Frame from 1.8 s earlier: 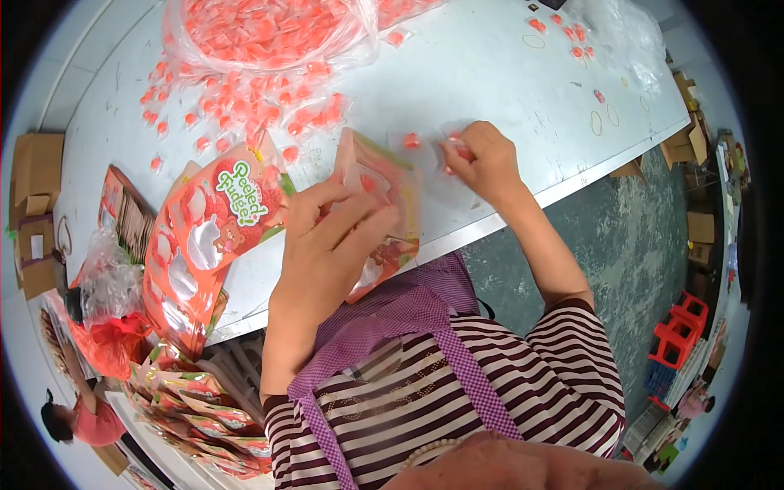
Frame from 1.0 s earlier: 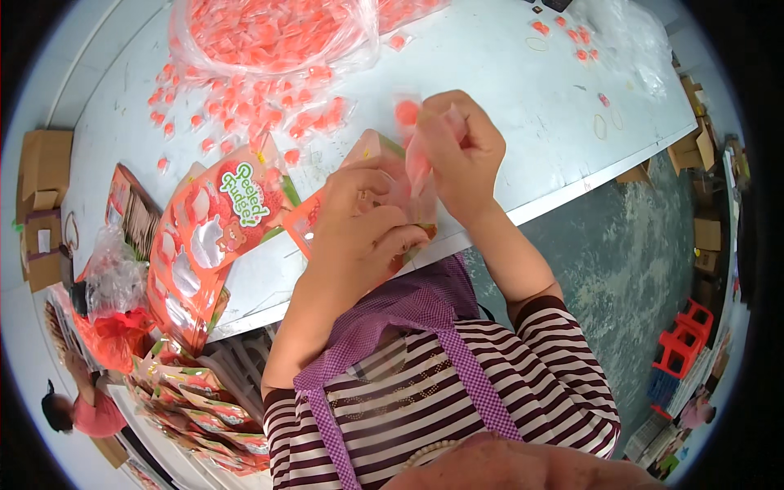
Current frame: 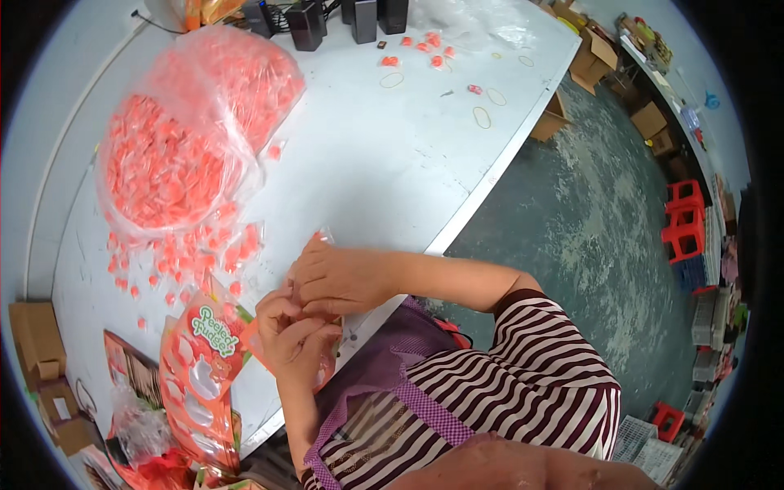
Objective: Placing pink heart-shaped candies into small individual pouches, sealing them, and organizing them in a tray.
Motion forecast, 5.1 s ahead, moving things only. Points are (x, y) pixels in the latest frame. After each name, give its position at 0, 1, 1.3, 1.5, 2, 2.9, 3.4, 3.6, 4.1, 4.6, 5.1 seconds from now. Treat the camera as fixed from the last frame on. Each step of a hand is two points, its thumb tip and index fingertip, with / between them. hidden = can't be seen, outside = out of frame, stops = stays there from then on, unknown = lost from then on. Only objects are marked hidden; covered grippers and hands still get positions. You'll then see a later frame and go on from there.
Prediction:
orange printed candy pouch: (289, 333) (255, 344) (253, 351) (252, 356) (251, 372) (237, 423) (220, 426) (221, 421) (227, 441) (248, 455) (261, 456)
handful of wrapped pink candies: hidden hidden (305, 322) (302, 320) (292, 344) (271, 393) (259, 392) (254, 392) hidden hidden hidden
left hand: (334, 329)/(323, 325) (331, 353)/(317, 351) (322, 352)/(312, 351) (307, 350)/(303, 348) (325, 347)/(322, 347) (248, 440)/(242, 413) (237, 418)/(216, 412) (256, 414)/(230, 408) (271, 427)/(244, 425) (291, 429)/(263, 428) (307, 434)/(281, 435)
right hand: (315, 319)/(317, 308) (314, 363)/(301, 341) (326, 242)/(314, 230) (337, 243)/(324, 234) (333, 365)/(315, 343) (296, 352)/(273, 326) (260, 350)/(267, 334) (261, 358)/(267, 343) (283, 385)/(261, 376) (283, 394)/(266, 401) (297, 399)/(285, 407)

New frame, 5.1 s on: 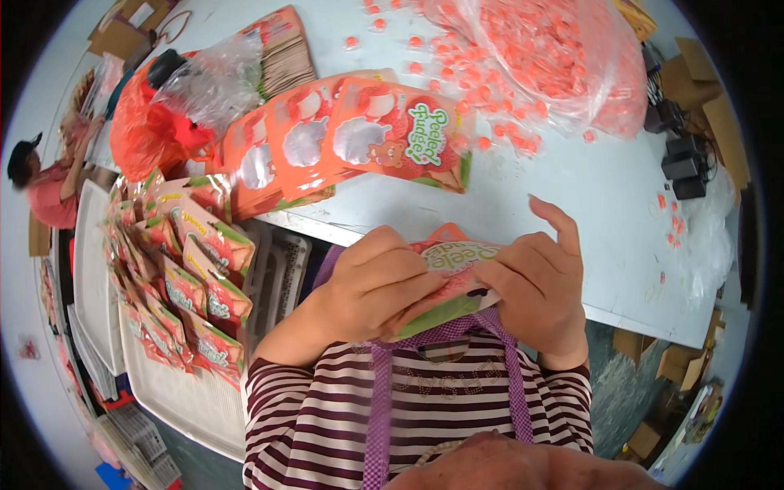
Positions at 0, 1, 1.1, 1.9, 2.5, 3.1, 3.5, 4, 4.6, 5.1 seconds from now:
orange printed candy pouch: (443, 279) (427, 279) (426, 276) (200, 355) (203, 372) stops
orange printed candy pouch: (399, 135) (399, 135) (399, 135) (396, 134) (386, 155) (395, 170) (393, 186) (401, 201) (400, 210) (426, 196)
left hand: (433, 299)/(442, 278) (414, 294)/(407, 265) (411, 295)/(407, 260) (220, 354)/(189, 363) (237, 352)/(194, 344) (388, 233)/(387, 200) (397, 243)/(403, 211) (435, 236)/(436, 200) (443, 211)/(447, 184) (447, 266)/(440, 230)
right hand: (490, 273)/(485, 268) (513, 246)/(504, 238) (513, 242)/(505, 232) (448, 173)/(445, 154) (432, 196)/(434, 167) (458, 161)/(471, 131) (440, 204)/(457, 174) (457, 214)/(476, 180) (466, 212)/(455, 212) (441, 243)/(441, 234)

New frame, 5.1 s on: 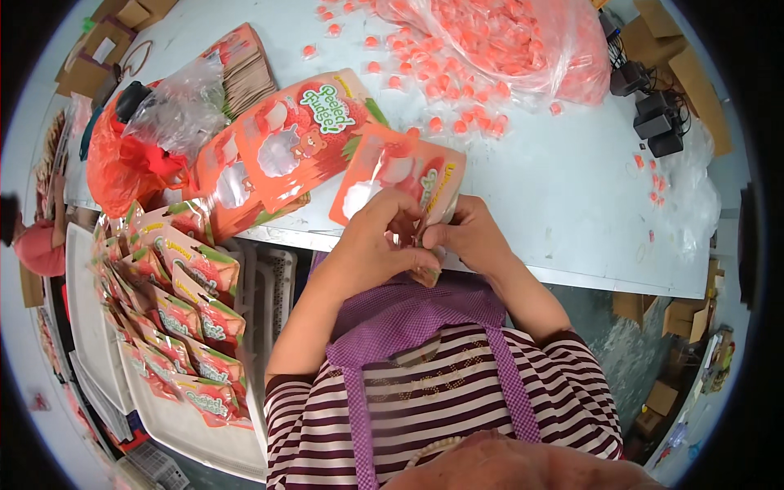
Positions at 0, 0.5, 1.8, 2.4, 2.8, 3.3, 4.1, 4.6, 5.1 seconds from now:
orange printed candy pouch: (398, 190) (387, 191) (318, 188) stops
small bunch of wrapped pink candies: (483, 124) (483, 124) (481, 127) (477, 135) (474, 135) (513, 151) (564, 175) stops
left hand: (430, 256)/(417, 221) (407, 229)/(399, 223) (362, 200)/(349, 200) stops
right hand: (420, 234)/(418, 226) (411, 224)/(412, 222) (490, 153)/(502, 134) (473, 154)/(478, 124) (461, 160)/(461, 134) (465, 176)/(460, 151) (518, 137)/(518, 121) (514, 129)/(513, 111) (496, 113)/(494, 91)

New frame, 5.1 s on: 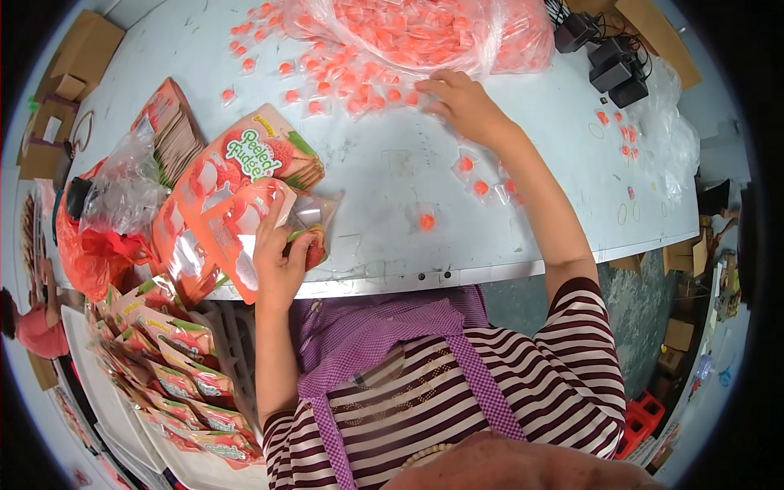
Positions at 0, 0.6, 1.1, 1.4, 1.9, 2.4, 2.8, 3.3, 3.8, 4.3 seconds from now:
orange printed candy pouch: (263, 234) (262, 234) (266, 235) (264, 235) (264, 235) (264, 235) (264, 236) (285, 230) (279, 223) (291, 226)
few wrapped pink candies: hidden (365, 106) (365, 106) (364, 113) (361, 115) (356, 118) (391, 152) hidden hidden hidden
left hand: (309, 238)/(296, 240) (309, 240)/(298, 242) (312, 240)/(299, 239) (312, 239)/(299, 241) (312, 238)/(299, 239) (314, 237)/(300, 237) (313, 236)/(299, 236) (326, 229)/(315, 220) (330, 225)/(315, 215) (331, 232)/(324, 211)
right hand: (432, 107)/(426, 84) (410, 117)/(407, 92) (401, 129)/(400, 99) (378, 133)/(373, 108) (377, 138)/(370, 109) (362, 146)/(357, 113) (398, 169)/(388, 147) (441, 214)/(416, 174) (431, 203)/(410, 175) (442, 186)/(430, 160)

